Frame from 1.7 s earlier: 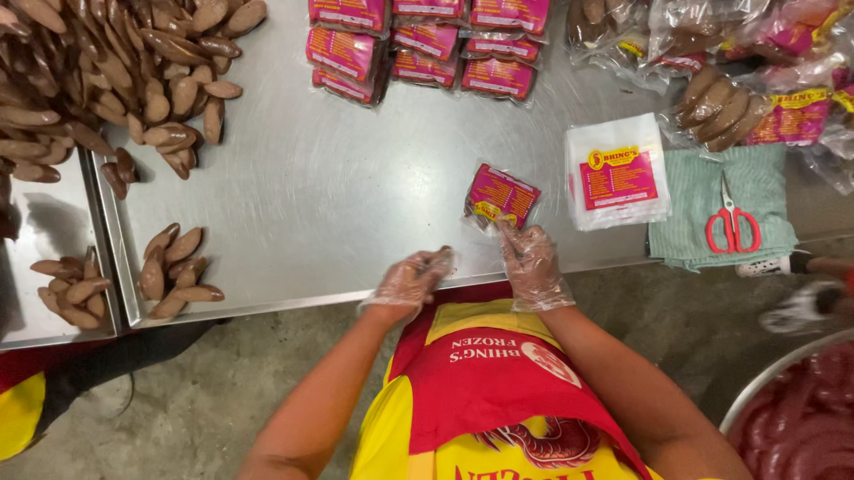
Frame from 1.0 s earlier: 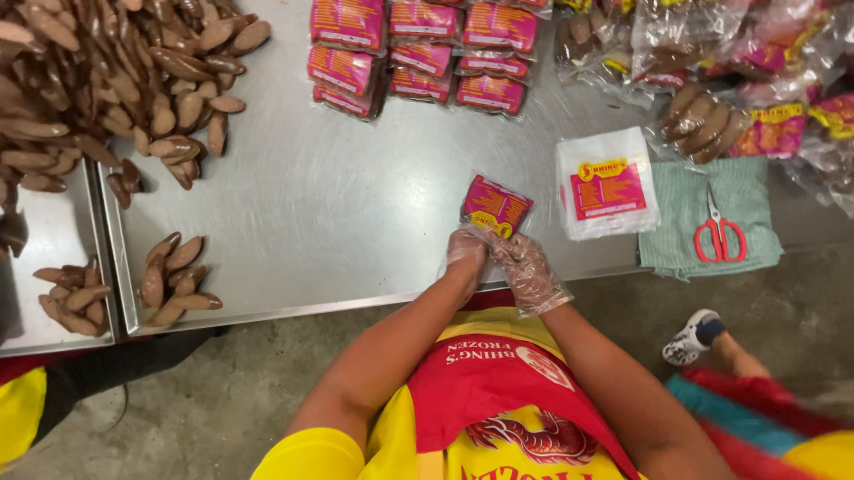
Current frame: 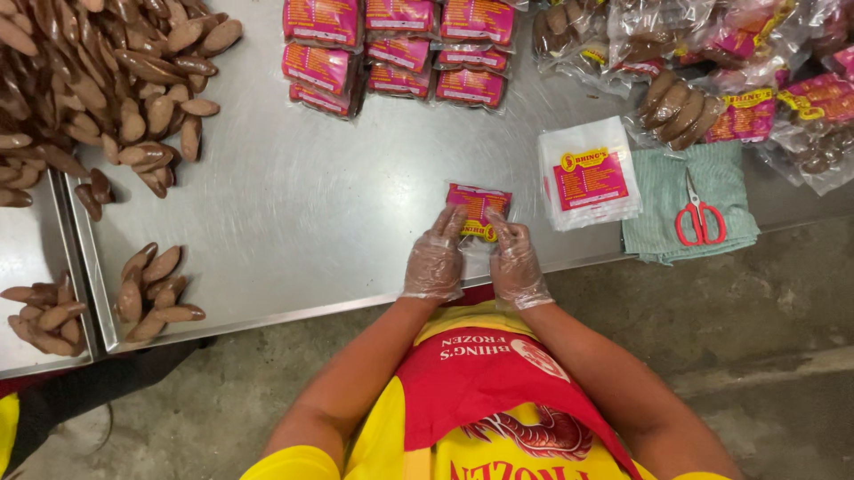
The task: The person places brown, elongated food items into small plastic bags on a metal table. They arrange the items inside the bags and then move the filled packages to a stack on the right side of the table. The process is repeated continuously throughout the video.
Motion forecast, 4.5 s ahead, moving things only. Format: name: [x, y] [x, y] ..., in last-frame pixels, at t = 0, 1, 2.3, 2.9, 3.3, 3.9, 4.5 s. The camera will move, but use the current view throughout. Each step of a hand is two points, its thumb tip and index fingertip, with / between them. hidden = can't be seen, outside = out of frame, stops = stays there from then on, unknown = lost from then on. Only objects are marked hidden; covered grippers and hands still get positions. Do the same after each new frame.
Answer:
filled plastic bag with pink label: [476, 215] [492, 223] [513, 230] [482, 225] [475, 240] [487, 241] [484, 252]
left hand: [448, 256]/[459, 212] [497, 220]/[492, 216] [501, 182]/[496, 202] [475, 243]/[487, 231] [463, 226]/[461, 242] [482, 264]/[480, 221] [480, 283]/[478, 250]
right hand: [500, 250]/[488, 213] [546, 200]/[563, 167] [576, 233]/[525, 214] [502, 230]/[508, 240] [491, 237]/[488, 236] [498, 226]/[494, 205] [484, 278]/[484, 242]

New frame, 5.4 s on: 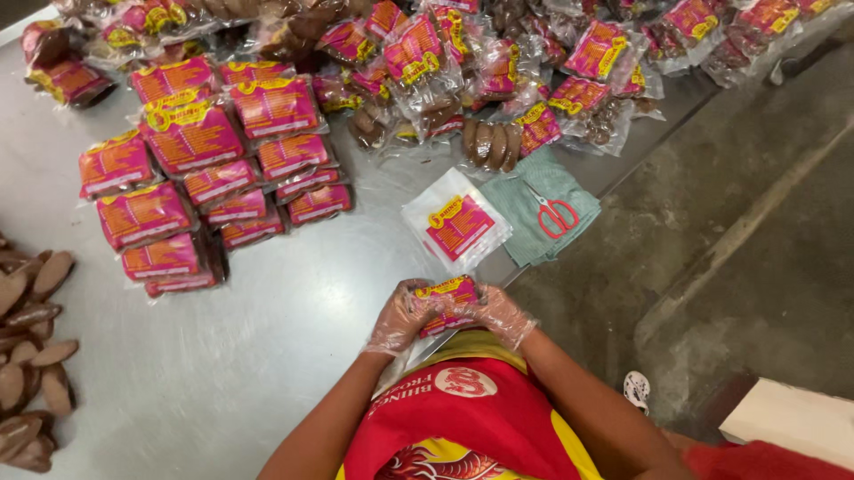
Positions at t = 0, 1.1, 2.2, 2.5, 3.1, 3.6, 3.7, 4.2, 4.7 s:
filled plastic bag with pink label: [446, 303] [368, 174] stops
bunch of brown sausage slices: outside outside outside outside [229, 430] [246, 413] [256, 405] [254, 397] [254, 397]
left hand: [442, 308]/[426, 285] [396, 203]/[403, 214] outside outside [202, 442]/[191, 412] [229, 405]/[213, 406] [238, 400]/[218, 395] [415, 272]/[404, 254] [451, 256]/[442, 234]
right hand: [457, 310]/[453, 297] [464, 286]/[465, 283] [449, 280]/[462, 284] [444, 281]/[453, 283] [437, 286]/[447, 288] [444, 275]/[443, 254] [454, 269]/[449, 240] [449, 238]/[447, 233] [461, 236]/[459, 229]

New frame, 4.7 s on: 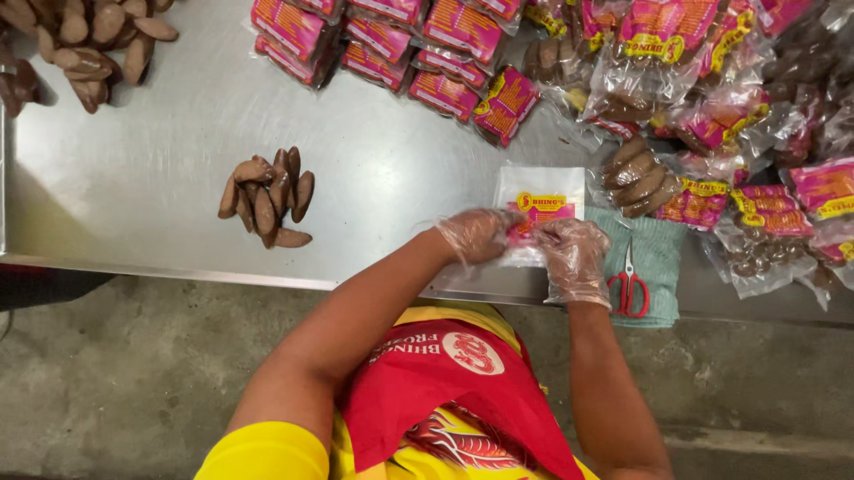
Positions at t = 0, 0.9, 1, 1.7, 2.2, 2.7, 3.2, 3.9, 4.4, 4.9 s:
clear plastic bag with pink label: [540, 216] [490, 170] [466, 172] [412, 222] [474, 222] [415, 172] [423, 171] [411, 194] [398, 194] [396, 192]
brown sausage slice: hidden hidden hidden hidden hidden hidden hidden [284, 181] [361, 228] [365, 182]
left hand: [509, 240]/[521, 215] [437, 175]/[449, 182] [413, 178]/[425, 187] [393, 218]/[399, 199] [433, 217]/[436, 215] [353, 186]/[363, 179] [238, 165]/[240, 165] [303, 206]/[311, 206] [362, 246]/[373, 245] [363, 213]/[375, 214]
right hand: [536, 234]/[541, 226] [489, 209]/[468, 191] [480, 204]/[486, 189] [380, 236]/[395, 231] [472, 262]/[470, 246] [413, 213]/[397, 193] [417, 181]/[403, 167] [371, 214]/[367, 198] [376, 220]/[358, 194] [365, 217]/[350, 196]

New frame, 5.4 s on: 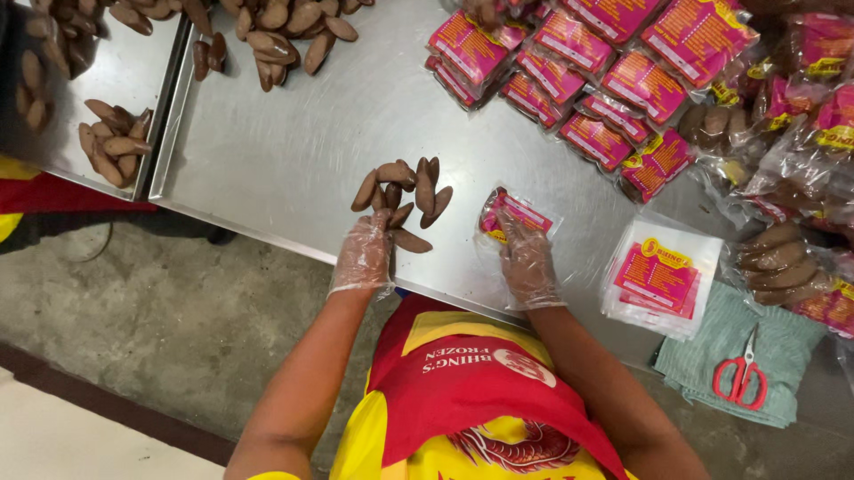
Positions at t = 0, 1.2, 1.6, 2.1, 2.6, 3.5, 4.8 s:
brown sausage slice: hidden hidden hidden [403, 197] [408, 202] [467, 266] hidden
brown sausage slice: [424, 188] [424, 188] [424, 188] [424, 188] [424, 188] [424, 188] [443, 167]
left hand: [392, 230]/[390, 213] [394, 211]/[392, 193] [390, 210]/[388, 175] [395, 214]/[387, 201] [418, 195]/[413, 188] [457, 274]/[451, 264] [449, 192]/[451, 175]
right hand: [508, 249]/[500, 214] [509, 248]/[497, 216] [515, 247]/[504, 212] [516, 247]/[505, 208] [511, 246]/[506, 206] [519, 241]/[513, 203] [536, 240]/[524, 232]

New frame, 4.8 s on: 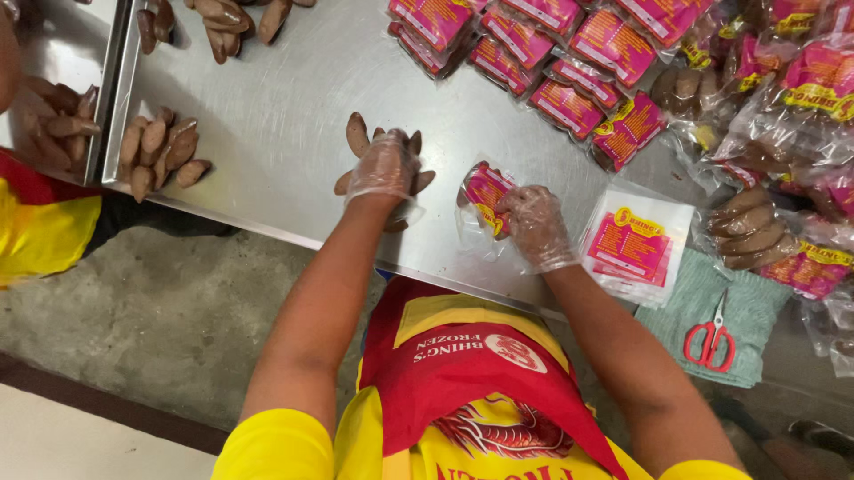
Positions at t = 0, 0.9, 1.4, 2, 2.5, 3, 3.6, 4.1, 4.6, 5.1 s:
clear plastic bag with pink label: [488, 200] [502, 194] [499, 186] [498, 196] [508, 204] [506, 202] [509, 201] [510, 211] [505, 203] [511, 191]
brown sausage slice: [412, 145] [476, 237] hidden hidden hidden hidden hidden hidden hidden hidden
brown sausage slice: [384, 172] [384, 172] [384, 172] [384, 172] [409, 190] [457, 256] hidden hidden hidden hidden
dark brown sausage slice: [388, 144] [388, 144] [388, 144] [388, 144] [388, 144] [388, 144] [388, 144] [405, 143] [424, 142] [459, 240]
brown sausage slice: [358, 135] [358, 135] [358, 135] [358, 135] [358, 135] [358, 135] [358, 135] [358, 155] [364, 140] [364, 140]
left hand: [420, 171]/[421, 153] [468, 254]/[466, 250] [472, 219]/[476, 218] [382, 202]/[385, 200] [405, 216]/[397, 200] [451, 261]/[443, 256] [489, 234]/[489, 215] [401, 213]/[396, 159] [419, 118]/[433, 133] [455, 244]/[451, 247]
right hand: [513, 215]/[501, 207] [483, 185]/[467, 175] [458, 214]/[437, 196] [499, 163]/[504, 148] [498, 242]/[509, 203] [494, 243]/[495, 218] [495, 241]/[496, 221] [494, 241]/[482, 210] [483, 231]/[477, 202] [484, 218]/[478, 193]

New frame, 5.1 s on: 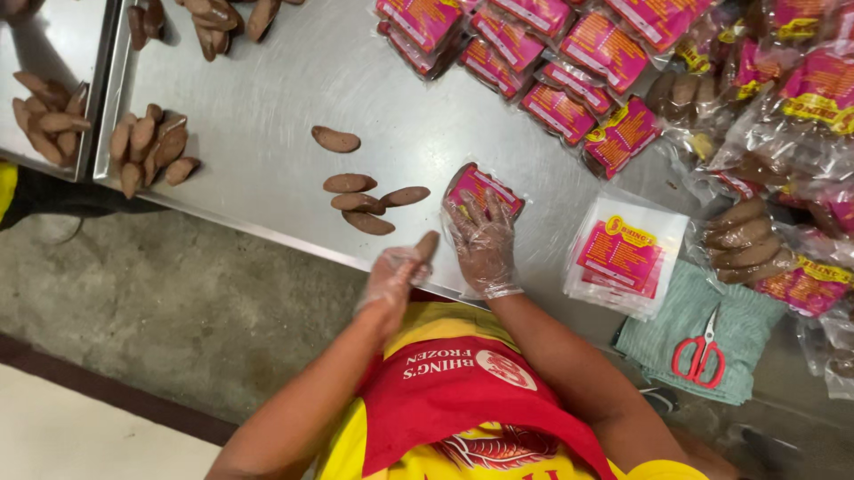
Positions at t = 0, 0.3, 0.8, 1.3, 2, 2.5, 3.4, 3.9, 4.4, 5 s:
clear plastic bag with pink label: [482, 200] [485, 199] [483, 203] [480, 211] [475, 214] stops
bunch of brown sausage slices: [363, 196] [363, 196] [363, 196] [363, 196] [363, 196] [363, 196] [363, 196] [363, 196] [363, 196] [340, 224]
brown sausage slice: [336, 139] [336, 139] [336, 139] [378, 207] hidden hidden hidden hidden hidden hidden
brown sausage slice: [404, 196] [404, 196] [404, 196] [404, 196] [404, 196] [404, 196] [414, 241] hidden hidden hidden
left hand: [421, 252]/[418, 254] [454, 222]/[455, 214] [335, 153]/[337, 138] [362, 204]/[379, 202] [464, 252]/[466, 258] [455, 255]/[455, 256] [397, 253]/[430, 233] [441, 267]/[448, 254] [454, 259]/[454, 253] [354, 228]/[365, 208]
right hand: [452, 226]/[447, 200] [460, 225]/[453, 199] [470, 239]/[456, 206] [477, 254]/[491, 219] [471, 259]/[473, 231] [470, 262]/[469, 236] [467, 263]/[475, 233] [473, 262]/[481, 231] [471, 265]/[468, 239] [475, 258]/[477, 241]

